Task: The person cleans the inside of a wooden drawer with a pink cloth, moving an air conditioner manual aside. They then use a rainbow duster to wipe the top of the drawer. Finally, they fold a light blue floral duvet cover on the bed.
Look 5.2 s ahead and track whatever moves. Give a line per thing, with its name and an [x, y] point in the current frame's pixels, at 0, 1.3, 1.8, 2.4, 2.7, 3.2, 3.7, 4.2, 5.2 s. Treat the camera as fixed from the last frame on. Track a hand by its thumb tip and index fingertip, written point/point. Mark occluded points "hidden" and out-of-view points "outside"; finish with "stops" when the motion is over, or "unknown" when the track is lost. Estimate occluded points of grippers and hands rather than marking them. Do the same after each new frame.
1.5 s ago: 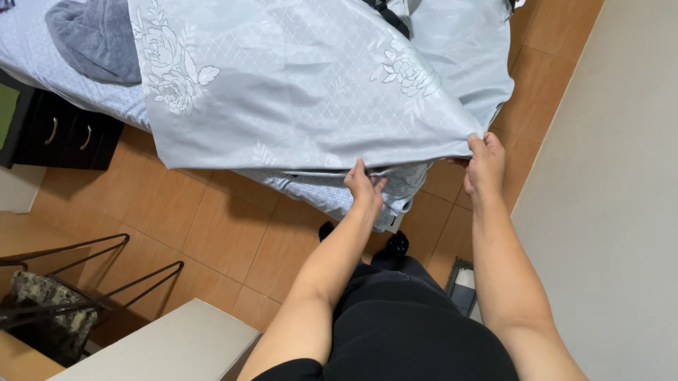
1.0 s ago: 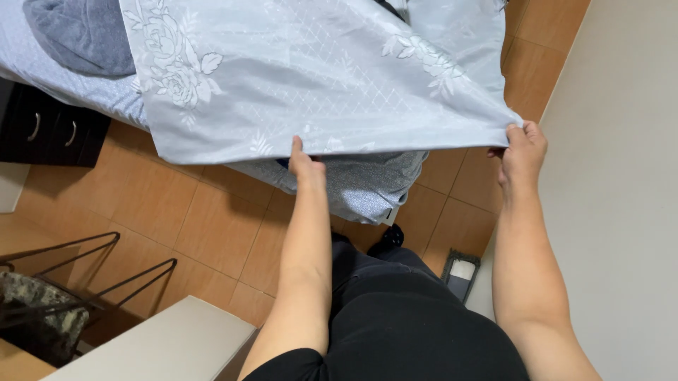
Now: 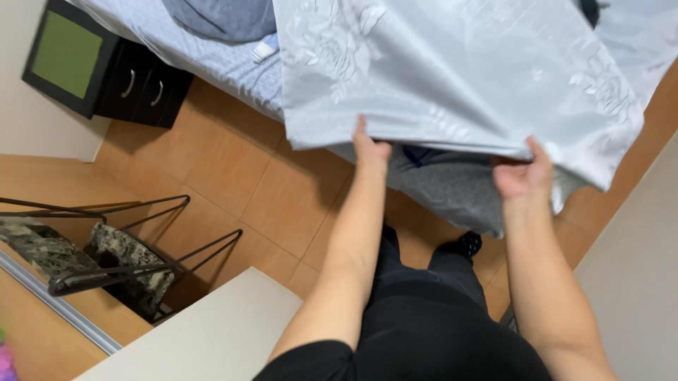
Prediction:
light blue floral duvet cover: [466, 69] [455, 41] [415, 67] outside outside outside outside outside outside
left hand: [361, 114]/[373, 115] [252, 138]/[256, 136] [194, 104]/[207, 97] outside unknown
right hand: [528, 140]/[523, 133] [484, 163]/[485, 163] [422, 182]/[427, 178] [464, 47]/[463, 51] unknown

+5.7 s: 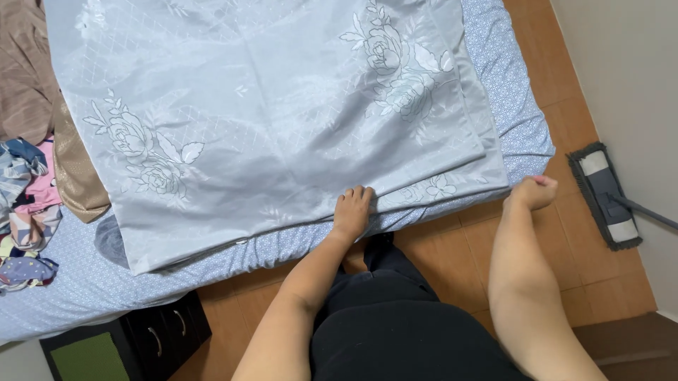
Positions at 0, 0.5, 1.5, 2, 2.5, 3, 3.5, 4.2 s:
light blue floral duvet cover: [275, 116] [276, 116] [281, 83] [319, 61] [310, 55] [343, 10] outside outside
left hand: [367, 210]/[368, 193] [367, 203]/[371, 192] [486, 167]/[474, 151] [490, 135]/[478, 119] [482, 80]/[471, 81] outside outside outside
right hand: [526, 180]/[537, 177] [493, 153]/[503, 151] [487, 173]/[498, 161] [607, 104]/[603, 95] outside outside outside outside

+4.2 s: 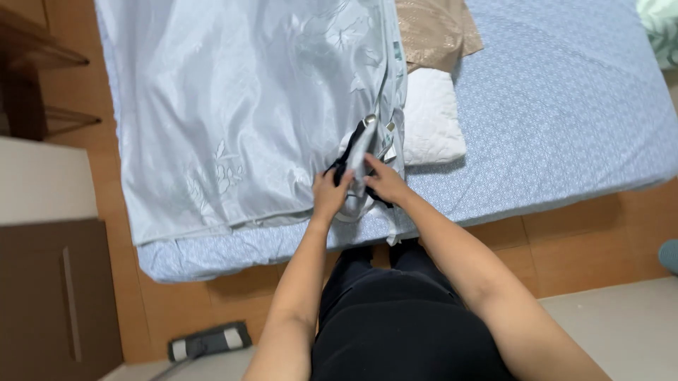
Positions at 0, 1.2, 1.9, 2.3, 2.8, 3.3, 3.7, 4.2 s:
light blue floral duvet cover: [254, 111] [273, 146] [273, 151] [271, 154] [267, 155] [268, 150] [268, 150] [263, 160]
left hand: [343, 171]/[334, 174] [362, 209]/[374, 186] [346, 184]/[346, 188] [343, 182]/[341, 178] [326, 168]/[324, 165] [357, 186]/[360, 177] [367, 179]/[372, 180] [312, 182]/[317, 164]
right hand: [364, 179]/[364, 153] [386, 195]/[387, 188] [355, 210]/[355, 194] [345, 212]/[352, 211] [355, 203]/[366, 200] [363, 197]/[364, 190] [376, 190]/[380, 166] [356, 206]/[342, 168]

